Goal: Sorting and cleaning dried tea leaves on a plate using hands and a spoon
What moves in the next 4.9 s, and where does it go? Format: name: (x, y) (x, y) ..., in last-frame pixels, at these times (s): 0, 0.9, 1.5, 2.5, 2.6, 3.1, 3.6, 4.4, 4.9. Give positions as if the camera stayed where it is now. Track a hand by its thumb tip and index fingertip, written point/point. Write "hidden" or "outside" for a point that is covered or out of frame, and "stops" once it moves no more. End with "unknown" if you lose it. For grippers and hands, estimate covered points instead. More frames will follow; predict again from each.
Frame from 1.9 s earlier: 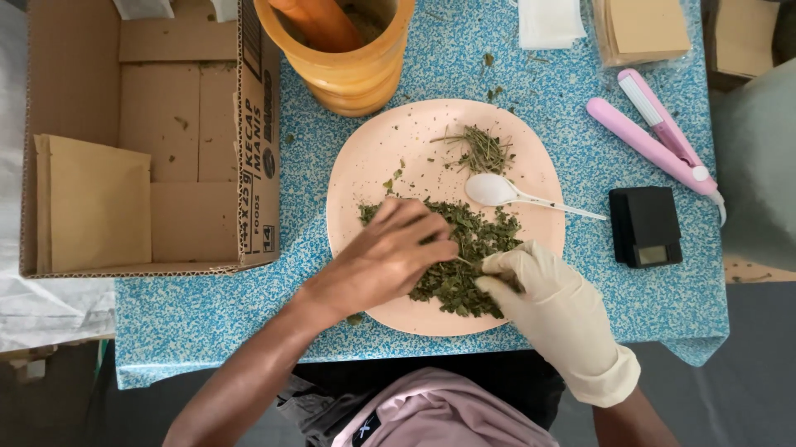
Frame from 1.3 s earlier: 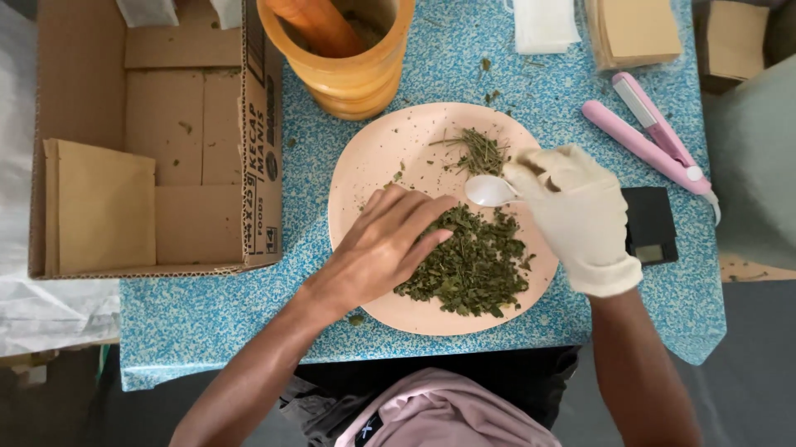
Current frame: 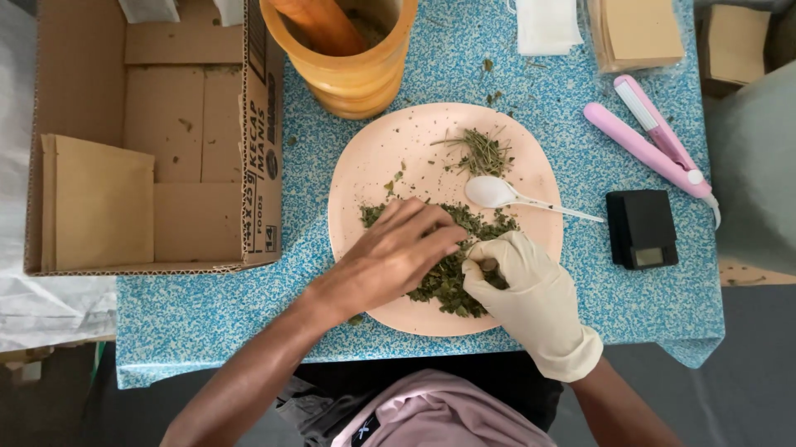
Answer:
left hand: (437, 248)/(465, 245) (443, 230)/(453, 227) (433, 246)/(447, 244) (442, 251)/(450, 249) (441, 250)/(449, 252) (440, 251)/(444, 254) (442, 250)/(445, 253) (460, 254)/(466, 250) (450, 238)/(459, 238)
right hand: (473, 260)/(477, 261) (501, 209)/(500, 205) (464, 248)/(467, 249) (474, 237)/(472, 234) (470, 236)/(469, 237) (477, 246)/(485, 244) (467, 252)/(475, 243) (469, 251)/(476, 249) (484, 237)/(492, 229)

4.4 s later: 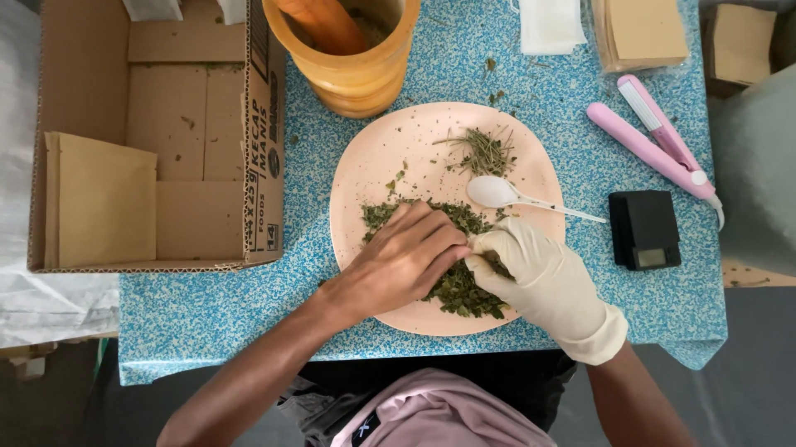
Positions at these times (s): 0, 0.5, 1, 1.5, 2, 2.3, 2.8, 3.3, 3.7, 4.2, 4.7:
pile of dried green tea leaves: (460, 261) (462, 261) (462, 261) (462, 261) (461, 259) (462, 260) (461, 259) (460, 260) (458, 261) (437, 259) (445, 260)
thin tea stem: (470, 246) (472, 239) (462, 234) (506, 171) hidden hidden hidden hidden hidden hidden hidden
left hand: (461, 254)/(467, 250) (452, 238)/(461, 238) (454, 237)/(462, 238) (448, 229)/(446, 230) (437, 235)/(444, 231) (450, 277)/(451, 270) (446, 253)/(452, 252) (444, 248)/(453, 245) (438, 270)/(443, 266) (411, 219)/(418, 217) (416, 244)/(410, 228)
right hand: (471, 251)/(478, 249) (486, 237)/(493, 229) (464, 234)/(471, 235) (508, 179)/(525, 175) (503, 236)/(501, 236) (498, 271)/(494, 264) (488, 283)/(490, 266) (476, 266)/(470, 264) (470, 273)/(471, 268) (424, 262)/(420, 239) (491, 277)/(477, 250)

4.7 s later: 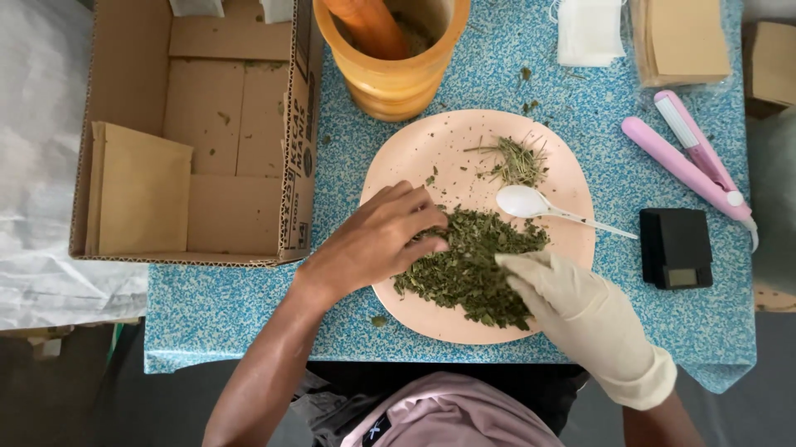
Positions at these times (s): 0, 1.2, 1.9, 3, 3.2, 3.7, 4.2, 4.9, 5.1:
thin tea stem: hidden hidden (475, 243) (485, 250) (485, 251) (483, 251) (539, 177) hidden hidden
left hand: (447, 249)/(440, 232) (452, 253)/(457, 245) (456, 244)/(468, 247) (475, 257)/(472, 248) (475, 256)/(472, 249) (480, 257)/(472, 250) (434, 215)/(437, 207) (444, 224)/(446, 227) (443, 224)/(451, 232)
right hand: (516, 285)/(503, 258) (488, 259)/(485, 255) (490, 252)/(490, 244) (501, 259)/(496, 245) (503, 261)/(498, 247) (498, 264)/(494, 258) (540, 186)/(558, 191) (465, 245)/(469, 230) (469, 247)/(473, 236)

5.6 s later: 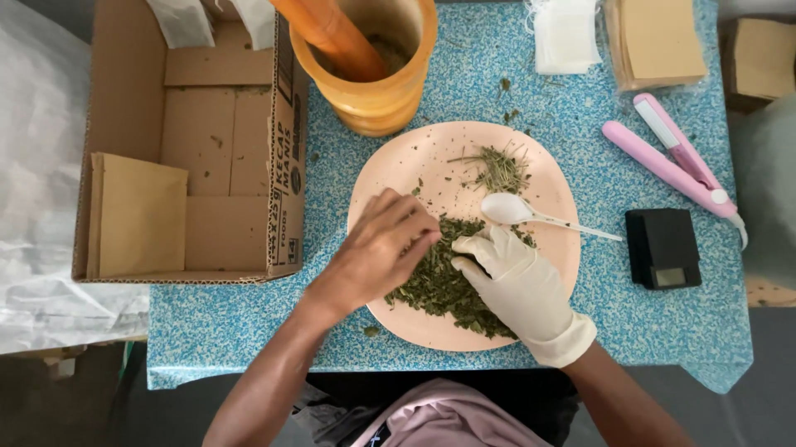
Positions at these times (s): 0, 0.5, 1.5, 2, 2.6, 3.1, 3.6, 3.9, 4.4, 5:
left hand: (430, 239)/(438, 240) (439, 239)/(449, 240) (414, 213)/(426, 206) (398, 234)/(408, 234) (415, 247)/(415, 249) (426, 249)/(430, 256) (416, 236)/(421, 241) (411, 254)/(418, 260) (409, 254)/(418, 262) (432, 261)/(449, 243)
right hand: (459, 254)/(460, 246) (459, 255)/(465, 250) (433, 261)/(438, 251) (452, 271)/(455, 264) (469, 287)/(473, 258) (449, 259)/(451, 251) (508, 207)/(507, 200) (462, 248)/(458, 232) (445, 271)/(444, 254) (446, 268)/(437, 249)

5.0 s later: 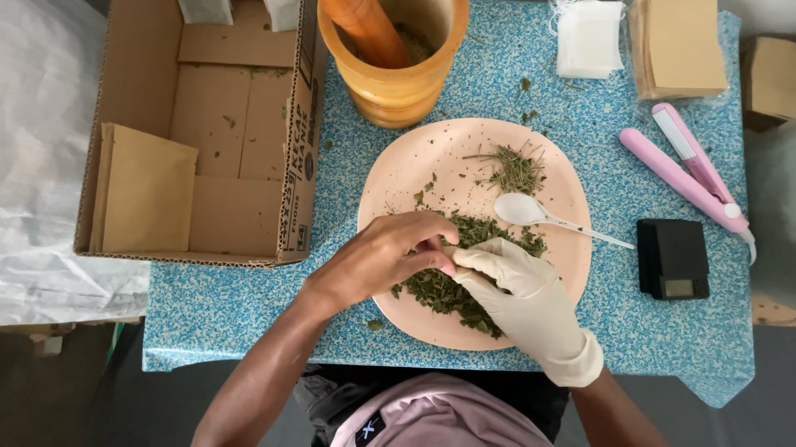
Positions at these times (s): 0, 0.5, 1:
left hand: (447, 260)/(466, 242) (448, 252)/(462, 237) (437, 268)/(446, 273)
right hand: (459, 268)/(451, 248) (495, 238)/(488, 239) (547, 208)/(530, 199)

